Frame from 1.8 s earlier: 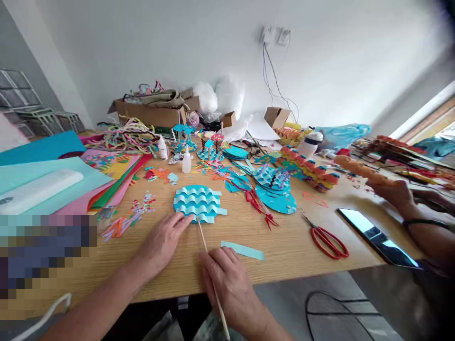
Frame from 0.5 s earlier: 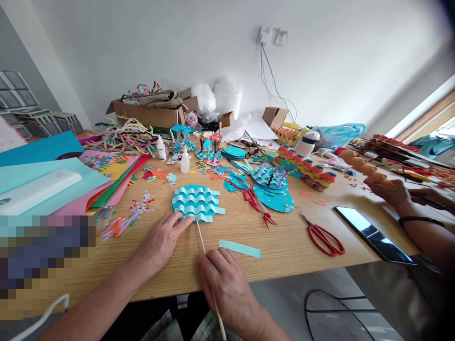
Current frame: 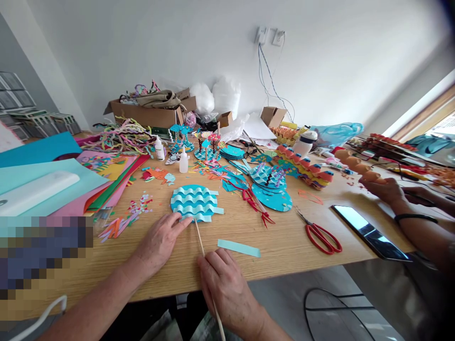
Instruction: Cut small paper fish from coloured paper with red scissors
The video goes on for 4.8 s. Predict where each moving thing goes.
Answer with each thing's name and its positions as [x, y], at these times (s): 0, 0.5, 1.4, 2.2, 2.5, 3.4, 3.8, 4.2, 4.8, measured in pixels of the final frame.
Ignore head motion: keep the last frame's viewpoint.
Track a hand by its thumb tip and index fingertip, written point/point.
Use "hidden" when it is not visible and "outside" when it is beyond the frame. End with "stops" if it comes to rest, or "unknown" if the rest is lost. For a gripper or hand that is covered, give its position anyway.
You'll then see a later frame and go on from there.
thin wooden stick: [209, 279] [227, 278] [221, 277] [224, 276] [213, 282] [200, 275] [201, 276] [206, 275] [205, 275]
left hand: [174, 228]/[193, 218] [172, 228]/[192, 218] [172, 229]/[192, 219] [174, 228]/[190, 217] [170, 226]/[183, 221] stops
right hand: [205, 273]/[197, 274] [223, 268]/[214, 270] [217, 267]/[211, 273] [220, 267]/[208, 265] [209, 275]/[195, 269] [194, 268]/[188, 273] [196, 268]/[186, 271] [201, 268]/[188, 262] [201, 266]/[188, 265]

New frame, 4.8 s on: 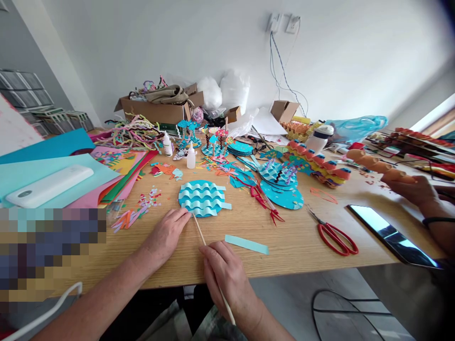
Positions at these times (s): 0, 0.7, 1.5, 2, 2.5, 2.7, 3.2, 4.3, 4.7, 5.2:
thin wooden stick: [213, 269] [220, 276] [218, 268] [219, 268] [215, 274] [218, 278] [208, 269] [236, 267] [241, 274] [235, 266]
left hand: [178, 221]/[194, 215] [177, 221]/[193, 213] [179, 221]/[193, 214] [179, 220]/[192, 213] [178, 221]/[192, 215] [178, 220]/[192, 215] [178, 220]/[192, 215] [184, 219]/[201, 211] [193, 216]/[204, 218] [200, 219]/[214, 214]
right hand: [209, 260]/[196, 258] [215, 264]/[201, 255] [215, 260]/[206, 267] [215, 260]/[203, 257] [210, 265]/[198, 264] [212, 269]/[199, 263] [203, 262]/[195, 267] [228, 253]/[215, 247] [234, 261]/[220, 254] [230, 259]/[221, 262]

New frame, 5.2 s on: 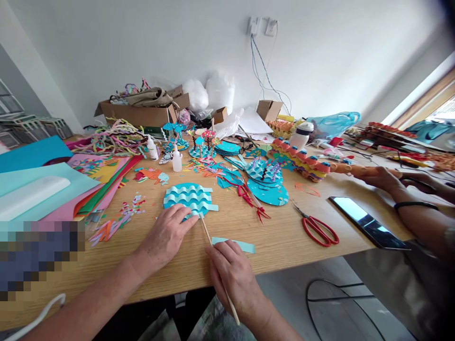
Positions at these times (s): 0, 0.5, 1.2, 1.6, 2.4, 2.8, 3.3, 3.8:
thin wooden stick: [220, 269] [227, 264] [227, 262] [229, 261] [264, 250] [269, 233] [264, 225] [266, 227]
left hand: [185, 223]/[199, 217] [192, 221]/[199, 218] [192, 218]/[200, 218] [182, 218]/[196, 216] [196, 237]/[204, 226] [184, 238]/[200, 235] [185, 239]/[193, 231] [191, 238]/[195, 225]
right hand: [215, 262]/[206, 266] [222, 255]/[209, 249] [223, 254]/[209, 249] [224, 251]/[210, 247] [254, 240]/[242, 231] [268, 234]/[254, 227] [247, 221]/[240, 226] [215, 229]/[200, 222]

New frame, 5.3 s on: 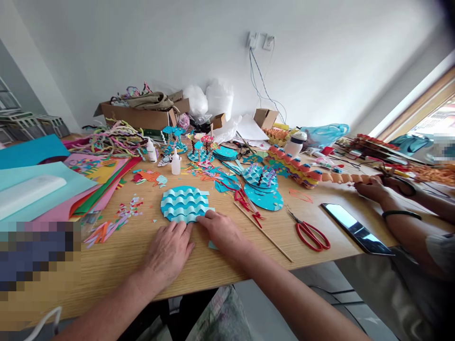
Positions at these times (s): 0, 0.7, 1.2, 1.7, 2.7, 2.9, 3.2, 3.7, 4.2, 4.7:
left hand: [190, 240]/[193, 226] [184, 242]/[191, 228] [180, 214]/[188, 221] [183, 215]/[187, 222] [167, 216]/[182, 218] [154, 215]/[172, 211] [150, 213]/[156, 201] [160, 230]/[158, 212] [161, 224]/[159, 208] [146, 204]/[143, 187]
right hand: [206, 226]/[197, 222] [210, 226]/[198, 220] [211, 226]/[199, 221] [211, 228]/[198, 223] [213, 226]/[198, 220] [212, 228]/[197, 221] [215, 217]/[201, 209] [193, 183]/[190, 184] [190, 186]/[192, 185] [204, 187]/[208, 189]

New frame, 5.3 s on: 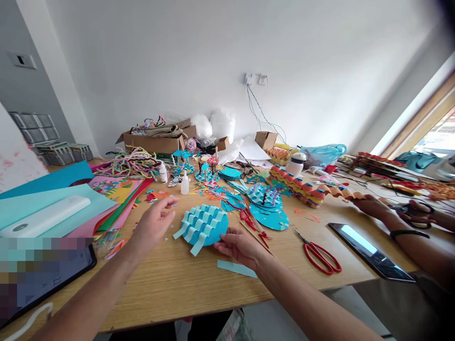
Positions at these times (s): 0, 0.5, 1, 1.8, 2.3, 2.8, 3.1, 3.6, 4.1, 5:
light blue paper strip: [237, 268] [237, 268] [236, 267] [233, 270] [233, 257] [225, 249] [222, 242] [214, 235] stops
left hand: [179, 213]/[182, 203] [208, 244]/[213, 247] [191, 242]/[197, 248] [225, 268]/[231, 269] [219, 258]/[227, 259] [210, 248]/[215, 254] [206, 238]/[206, 245] [204, 239]/[207, 243] [203, 245]/[204, 250] [201, 246]/[201, 252]
right hand: [217, 236]/[220, 233] [215, 243]/[216, 243] [251, 275]/[246, 270] [250, 273]/[242, 274] [236, 259]/[238, 257] [230, 244]/[232, 247] [229, 244]/[228, 241] [227, 232]/[224, 238] [222, 229]/[220, 233] [223, 231]/[219, 236]

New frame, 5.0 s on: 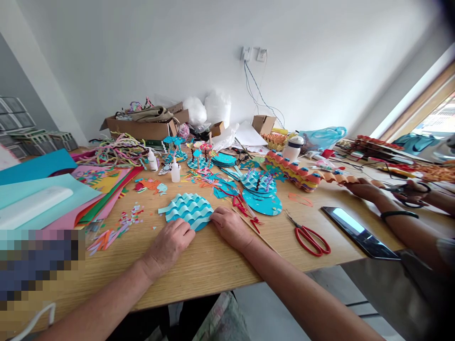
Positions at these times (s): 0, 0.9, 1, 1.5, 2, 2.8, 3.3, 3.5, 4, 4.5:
light blue paper strip: [202, 221] [200, 238] [199, 239] [198, 250] stops
small translucent glue bottle: [176, 171] [176, 171] [176, 171] [175, 170] [195, 172] [228, 208] [214, 205] [212, 205] [208, 207] [206, 208]
left hand: [189, 234]/[189, 239] [186, 248]/[193, 253] [183, 248]/[190, 253] [191, 243]/[187, 253] [187, 254]/[187, 261] [198, 271]/[220, 275] [185, 248]/[193, 236] [193, 250]/[196, 234] stops
right hand: [213, 218]/[210, 223] [220, 210]/[216, 212] [212, 199]/[209, 198] [174, 174]/[177, 174] [196, 186]/[199, 180] [232, 206]/[233, 206] [205, 211]/[213, 210] [205, 209]/[214, 209] [202, 211]/[208, 210] [199, 211]/[206, 211]

